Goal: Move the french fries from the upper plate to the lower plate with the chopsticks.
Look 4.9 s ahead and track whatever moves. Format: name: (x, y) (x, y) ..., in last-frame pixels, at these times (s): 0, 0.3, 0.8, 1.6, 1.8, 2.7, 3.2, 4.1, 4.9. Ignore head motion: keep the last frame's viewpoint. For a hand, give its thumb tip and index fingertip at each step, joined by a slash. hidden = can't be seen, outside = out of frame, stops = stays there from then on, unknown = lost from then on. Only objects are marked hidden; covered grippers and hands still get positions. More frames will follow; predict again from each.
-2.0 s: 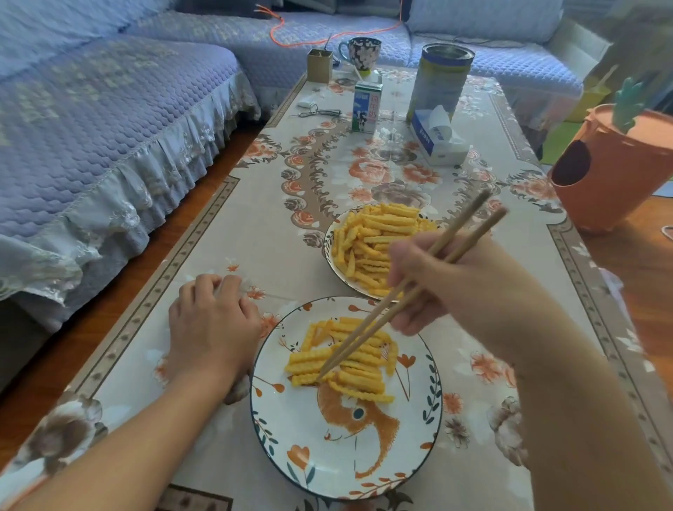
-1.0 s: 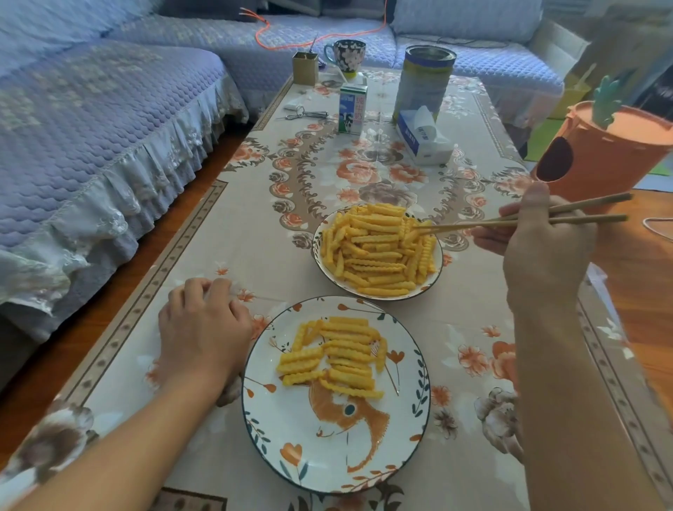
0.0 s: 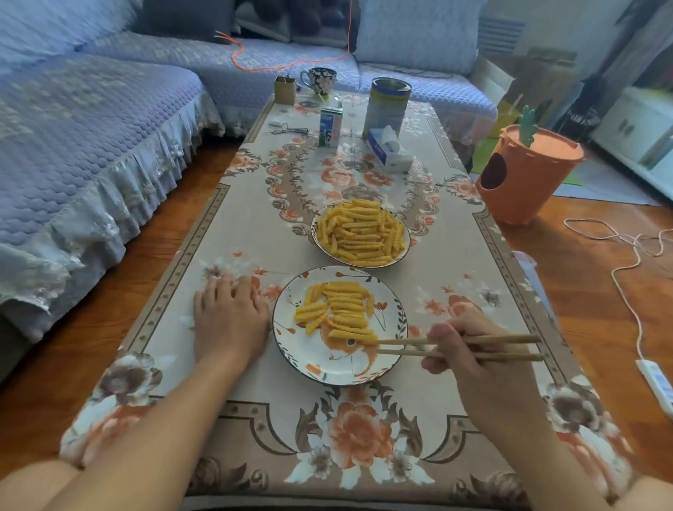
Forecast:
wooden chopsticks: (459, 348) (441, 337) (394, 323) (459, 221) (479, 222) (435, 317) (418, 208) (436, 257) (441, 326)
crinkle-cut french fry: hidden hidden hidden (398, 236) (396, 232) (351, 342) stops
crinkle-cut french fry: hidden hidden hidden hidden hidden hidden hidden (363, 316) (354, 349)
right hand: (438, 321)/(429, 340) (433, 313)/(422, 328) (387, 304)/(380, 317) (472, 197)/(451, 216) (498, 195)/(471, 215) (422, 292)/(419, 315) (431, 185)/(416, 199) (436, 214)/(423, 251) (439, 296)/(431, 317)

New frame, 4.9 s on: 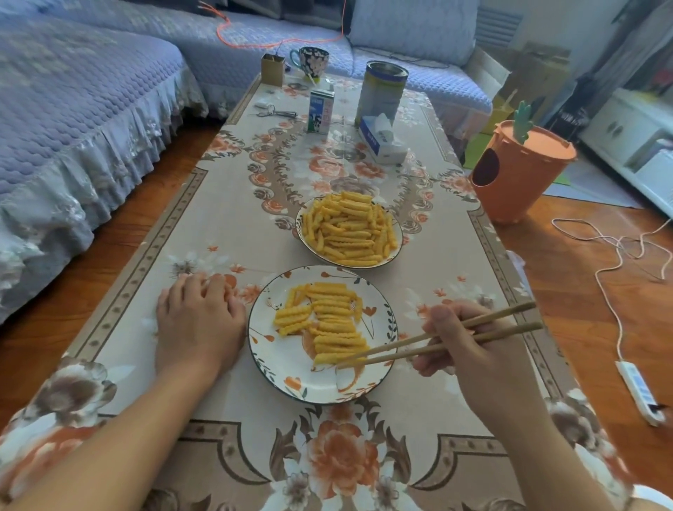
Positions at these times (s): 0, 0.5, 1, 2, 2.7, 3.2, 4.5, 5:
wooden chopsticks: (437, 341) (413, 200) (424, 193) (451, 360) (446, 227) (454, 230) (425, 342) (462, 287)
crinkle-cut french fry: hidden hidden (352, 206) (335, 366) stops
crinkle-cut french fry: hidden hidden hidden hidden (379, 237) (379, 237) (334, 375) (337, 370)
right hand: (437, 308)/(426, 330) (420, 175)/(407, 191) (428, 161)/(412, 184) (445, 327)/(430, 349) (456, 198)/(437, 218) (469, 200)/(443, 223) (418, 306)/(408, 334) (473, 249)/(448, 279)

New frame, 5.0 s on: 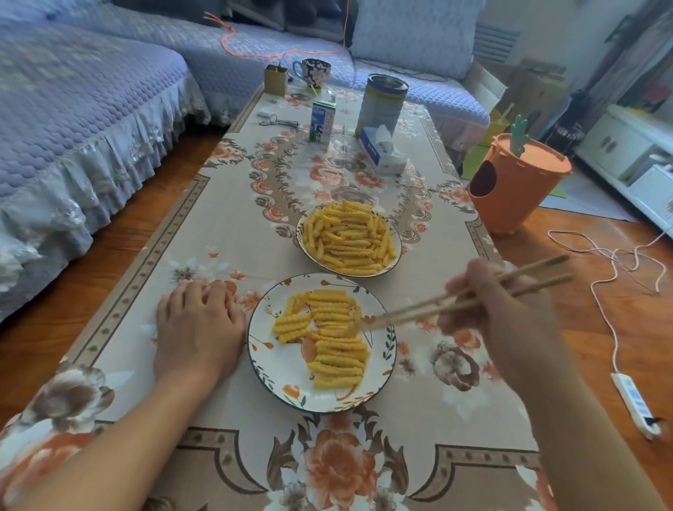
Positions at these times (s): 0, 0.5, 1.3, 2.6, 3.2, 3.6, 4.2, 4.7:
wooden chopsticks: (461, 298) (438, 227) (433, 335) (481, 221) (411, 285) (471, 247) (412, 234) (407, 237)
crinkle-cut french fry: hidden (382, 246) (340, 388) stops
crinkle-cut french fry: hidden hidden hidden (396, 232) (335, 320) stops
right hand: (472, 261)/(447, 290) (453, 197)/(433, 221) (417, 300)/(418, 326) (503, 188)/(471, 210) (415, 249)/(398, 277) (485, 216)/(455, 237) (410, 207)/(399, 224) (416, 207)/(404, 225)

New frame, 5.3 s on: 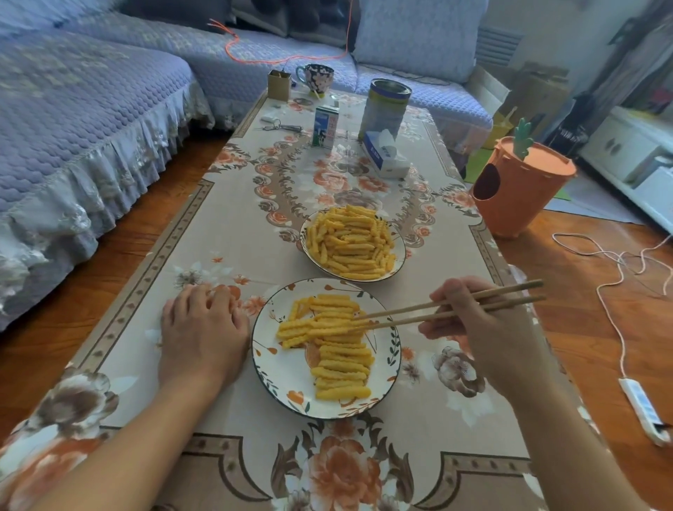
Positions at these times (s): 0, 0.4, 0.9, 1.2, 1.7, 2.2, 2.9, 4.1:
wooden chopsticks: (447, 310) (434, 256) (439, 243) (437, 311) (455, 265) (411, 240) (416, 271) (417, 295)
crinkle-cut french fry: hidden hidden (363, 267) (339, 339) (340, 342) (340, 342) (340, 342) hidden
crinkle-cut french fry: hidden hidden hidden hidden hidden (356, 247) (334, 308) (335, 345)
right hand: (450, 280)/(433, 298) (438, 231)/(420, 246) (452, 210)/(424, 238) (448, 274)/(421, 304) (466, 235)/(441, 253) (416, 214)/(403, 231) (418, 237)/(401, 265) (420, 251)/(406, 284)

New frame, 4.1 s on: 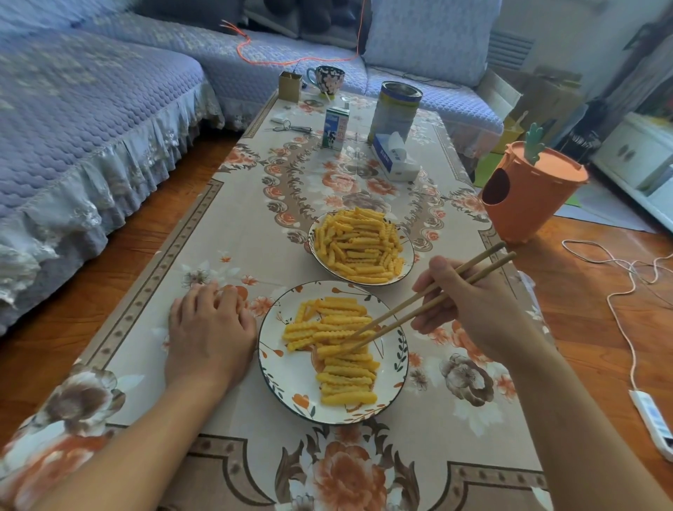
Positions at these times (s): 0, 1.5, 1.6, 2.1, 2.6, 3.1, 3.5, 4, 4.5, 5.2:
wooden chopsticks: (427, 301) (431, 251) (435, 250) (453, 255) (451, 252) (437, 246) (436, 241) (416, 263) (426, 265) (442, 249)
short french fry: hidden (367, 270) (368, 271) (361, 283) (370, 277) (370, 277) (369, 277) (341, 305) (345, 312) (343, 314)
right hand: (431, 257)/(415, 290) (431, 223)/(419, 241) (434, 223)/(421, 242) (459, 219)/(438, 248) (463, 218)/(442, 243) (443, 212)/(426, 240) (438, 207)/(426, 237) (423, 222)/(409, 255) (442, 221)/(424, 255) (443, 217)/(430, 242)

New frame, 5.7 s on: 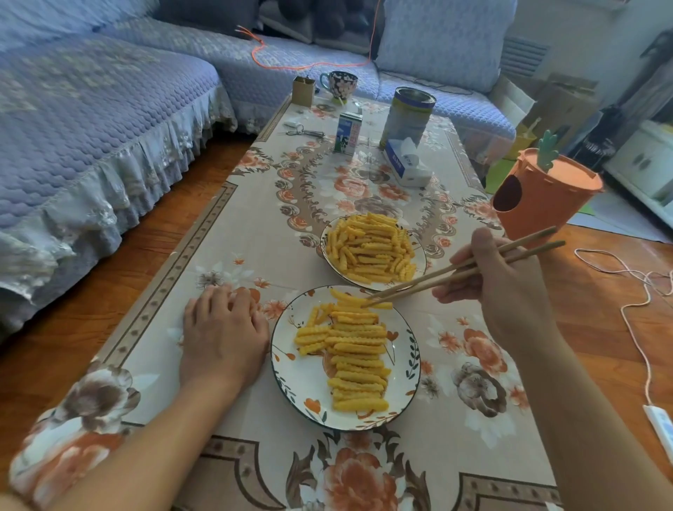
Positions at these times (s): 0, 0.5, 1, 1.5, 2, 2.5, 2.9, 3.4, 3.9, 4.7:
wooden chopsticks: (463, 271) (459, 322) (484, 276) (434, 260) (457, 252) (385, 351) (446, 294) (398, 331) (446, 276) (474, 258)
long french fry: (362, 300) (355, 357) stops
crinkle-cut french fry: hidden hidden hidden (380, 271) (368, 275) (310, 360) stops
right hand: (479, 228)/(452, 263) (463, 282)/(448, 312) (495, 247)/(472, 264) (434, 235)/(421, 251) (466, 214)/(440, 243) (370, 327)/(366, 350) (437, 265)/(420, 281) (390, 298)/(381, 326) (451, 240)/(431, 269) (483, 219)/(457, 252)

